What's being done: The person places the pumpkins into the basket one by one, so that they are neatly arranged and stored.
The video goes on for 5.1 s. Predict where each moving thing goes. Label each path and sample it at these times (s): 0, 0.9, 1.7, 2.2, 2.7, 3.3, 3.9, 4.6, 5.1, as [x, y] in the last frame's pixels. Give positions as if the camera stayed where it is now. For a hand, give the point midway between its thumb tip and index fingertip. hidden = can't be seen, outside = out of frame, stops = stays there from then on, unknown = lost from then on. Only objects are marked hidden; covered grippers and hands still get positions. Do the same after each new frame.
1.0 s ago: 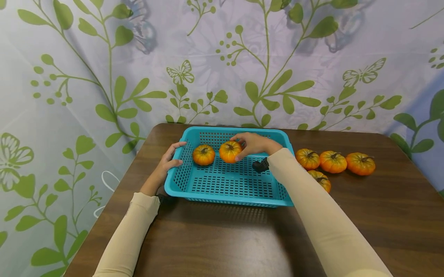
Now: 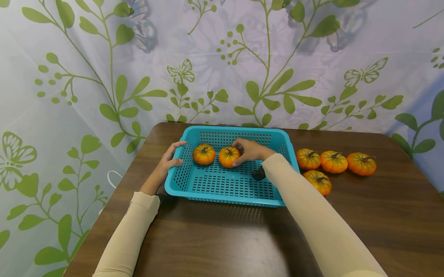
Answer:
right hand: [235, 155] [232, 154] [233, 154] [237, 150] [239, 143] [243, 135] [249, 133] [268, 137] [283, 141]

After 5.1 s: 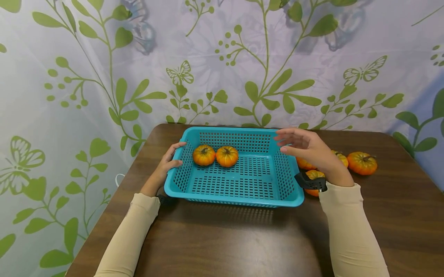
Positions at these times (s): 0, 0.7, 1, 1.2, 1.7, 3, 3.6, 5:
right hand: [282, 141] [300, 146] [308, 148] [311, 150] [316, 162] [327, 180] stops

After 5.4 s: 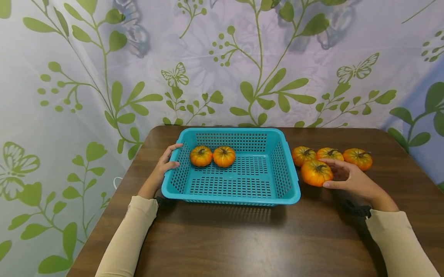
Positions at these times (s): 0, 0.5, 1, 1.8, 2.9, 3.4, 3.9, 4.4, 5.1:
small orange pumpkin: [316, 173] [316, 164] [312, 160] [299, 155] [284, 148] [274, 145] [264, 141] [256, 143] [251, 147]
right hand: [327, 172] [326, 165] [320, 159] [309, 154] [292, 148] [282, 144] [271, 141] [262, 141] [256, 144]

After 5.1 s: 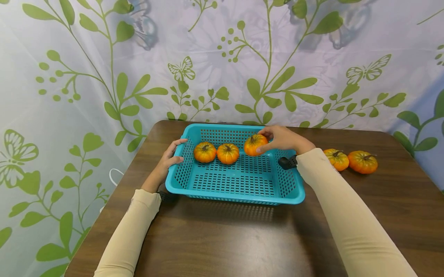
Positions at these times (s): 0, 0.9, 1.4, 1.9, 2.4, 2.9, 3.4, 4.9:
small orange pumpkin: [256, 145] [254, 153] [252, 155] stops
right hand: [261, 143] [259, 150] [258, 152] [258, 154] [258, 153] [258, 152] [259, 148] [299, 135]

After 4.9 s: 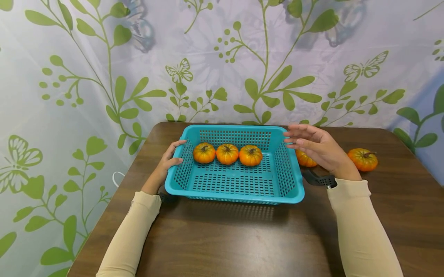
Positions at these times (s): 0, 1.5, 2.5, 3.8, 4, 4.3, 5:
small orange pumpkin: [363, 159] [363, 159] [363, 159] [364, 160] [364, 160] [365, 160] [373, 153]
right hand: [297, 134] [349, 139] [390, 155] [373, 159] [375, 159] [376, 158] [384, 153]

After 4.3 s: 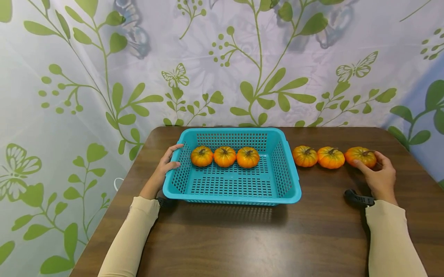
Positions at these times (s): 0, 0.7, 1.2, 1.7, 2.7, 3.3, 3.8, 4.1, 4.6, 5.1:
small orange pumpkin: [360, 158] [367, 151] [362, 145] [356, 138] [323, 136] [308, 139] [298, 144] [293, 147] [287, 152] [280, 156]
right hand: [371, 156] [378, 150] [373, 143] [367, 137] [331, 133] [315, 138] [304, 143] [300, 146] [293, 152] [286, 155]

